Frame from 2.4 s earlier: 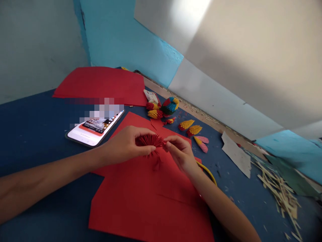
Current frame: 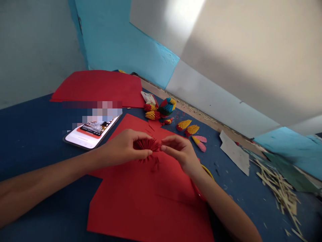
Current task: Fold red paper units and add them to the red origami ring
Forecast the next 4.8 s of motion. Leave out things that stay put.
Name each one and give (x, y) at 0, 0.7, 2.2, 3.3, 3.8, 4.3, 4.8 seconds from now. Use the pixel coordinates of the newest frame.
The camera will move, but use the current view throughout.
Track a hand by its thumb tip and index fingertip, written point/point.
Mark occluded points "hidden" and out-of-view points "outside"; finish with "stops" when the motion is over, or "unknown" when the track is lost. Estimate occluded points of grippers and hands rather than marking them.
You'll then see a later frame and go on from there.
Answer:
red origami ring: (147, 147) (147, 146) (146, 137) (150, 136) (149, 138) (150, 139) (151, 145)
folded red paper unit: hidden hidden (156, 163) (160, 155) (161, 156) (161, 148) (159, 143)
left hand: (153, 151)/(154, 149) (153, 150)/(156, 146) (152, 145)/(150, 134) (156, 142)/(156, 133) (155, 145)/(155, 134) (155, 146)/(155, 136) (155, 153)/(156, 141)
right hand: (161, 147)/(162, 142) (155, 149)/(162, 143) (158, 166)/(152, 161) (160, 155)/(157, 153) (161, 157)/(158, 154) (160, 149)/(162, 153) (158, 144)/(158, 144)

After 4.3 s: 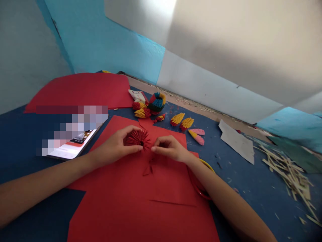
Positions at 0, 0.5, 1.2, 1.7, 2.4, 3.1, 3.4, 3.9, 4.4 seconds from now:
folded red paper unit: (152, 148) (149, 143) (151, 141) stops
left hand: (144, 147)/(144, 135) (146, 154)/(146, 141) (146, 149)/(146, 143) (146, 149)/(146, 143) (147, 148)/(142, 137) (146, 149)/(140, 139) (146, 148)/(137, 141) (146, 148)/(143, 137) (145, 147)/(144, 138)
right hand: (151, 149)/(154, 153) (148, 144)/(149, 144) (150, 141)/(150, 144) (149, 142)/(150, 145) (152, 142)/(147, 136) (151, 142)/(149, 139) (151, 142)/(150, 140) (152, 140)/(152, 138) (152, 139)/(153, 137)

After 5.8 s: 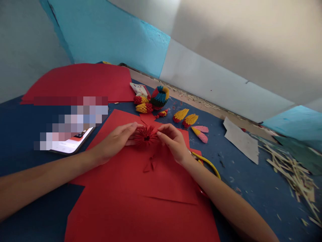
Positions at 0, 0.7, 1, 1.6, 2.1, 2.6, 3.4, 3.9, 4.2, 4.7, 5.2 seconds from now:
red origami ring: (146, 135) (145, 136) (144, 136) (144, 140) (142, 139) (141, 139) (144, 137) (144, 137) (144, 137) (144, 137) (144, 141)
folded red paper unit: (156, 134) (154, 134) (153, 137) (151, 138) (151, 137) (151, 137) (152, 135) (152, 135) (152, 136) (152, 136) (150, 138)
left hand: (140, 123)/(147, 128) (145, 131)/(146, 130) (146, 130)/(146, 132) (147, 135)/(147, 137) (146, 144)/(147, 136) (146, 144)/(147, 137) (142, 137)/(148, 133) (143, 136)/(148, 133) (145, 138)/(147, 135) (146, 137)/(148, 135) (146, 142)/(148, 138)
right hand: (157, 133)/(160, 132) (155, 134)/(158, 134) (153, 138)/(155, 132) (152, 139)/(151, 141) (152, 138)/(152, 141) (152, 138)/(151, 141) (153, 136)/(152, 138) (152, 136)/(152, 138) (152, 136)/(152, 139) (152, 137)/(150, 135) (151, 138)/(152, 140)

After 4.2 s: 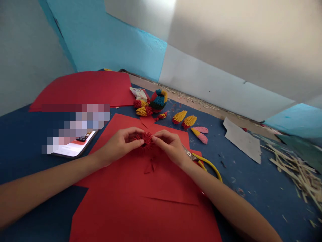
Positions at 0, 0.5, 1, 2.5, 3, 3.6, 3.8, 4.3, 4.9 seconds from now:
left hand: (145, 140)/(147, 137) (146, 139)/(148, 137) (146, 144)/(147, 141) (147, 148)/(147, 143) (147, 146)/(147, 140) (144, 136)/(147, 135) stops
right hand: (151, 138)/(152, 141) (152, 139)/(150, 137) (151, 140)/(151, 142) (150, 140)/(151, 144) (156, 133)/(156, 136) (155, 134)/(155, 136) (156, 133)/(156, 135) (157, 133)/(157, 135) (155, 137)/(153, 136)

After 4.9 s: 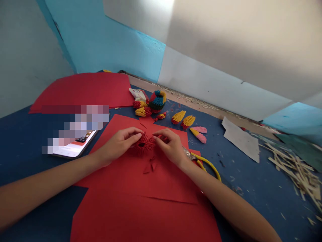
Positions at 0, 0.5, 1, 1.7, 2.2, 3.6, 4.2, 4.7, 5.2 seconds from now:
folded red paper unit: (152, 136) (152, 137) (152, 139) (148, 140) (148, 142) (151, 138) (153, 136) (148, 140) (150, 138)
left hand: (144, 135)/(145, 137) (144, 134)/(148, 139) (144, 135)/(147, 140) (147, 142)/(147, 138) (147, 147)/(147, 144) (146, 151)/(149, 140) (146, 149)/(148, 140) (146, 150)/(149, 140) (144, 142)/(146, 134)
right hand: (155, 137)/(153, 136) (154, 137)/(153, 138) (154, 139)/(152, 139) (149, 141)/(148, 144) (148, 143)/(147, 145) (152, 137)/(152, 139) (155, 134)/(155, 135) (150, 141)/(148, 141) (152, 138)/(152, 139)

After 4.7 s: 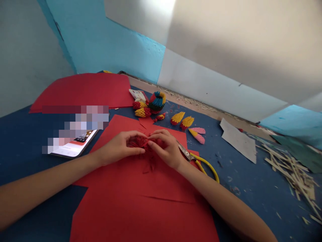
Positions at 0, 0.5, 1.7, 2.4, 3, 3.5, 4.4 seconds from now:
left hand: (146, 150)/(148, 140) (143, 142)/(146, 135) (143, 135)/(146, 129) (141, 131)/(147, 133) (148, 142)/(147, 137) (149, 143)/(149, 141) (147, 149)/(147, 149)

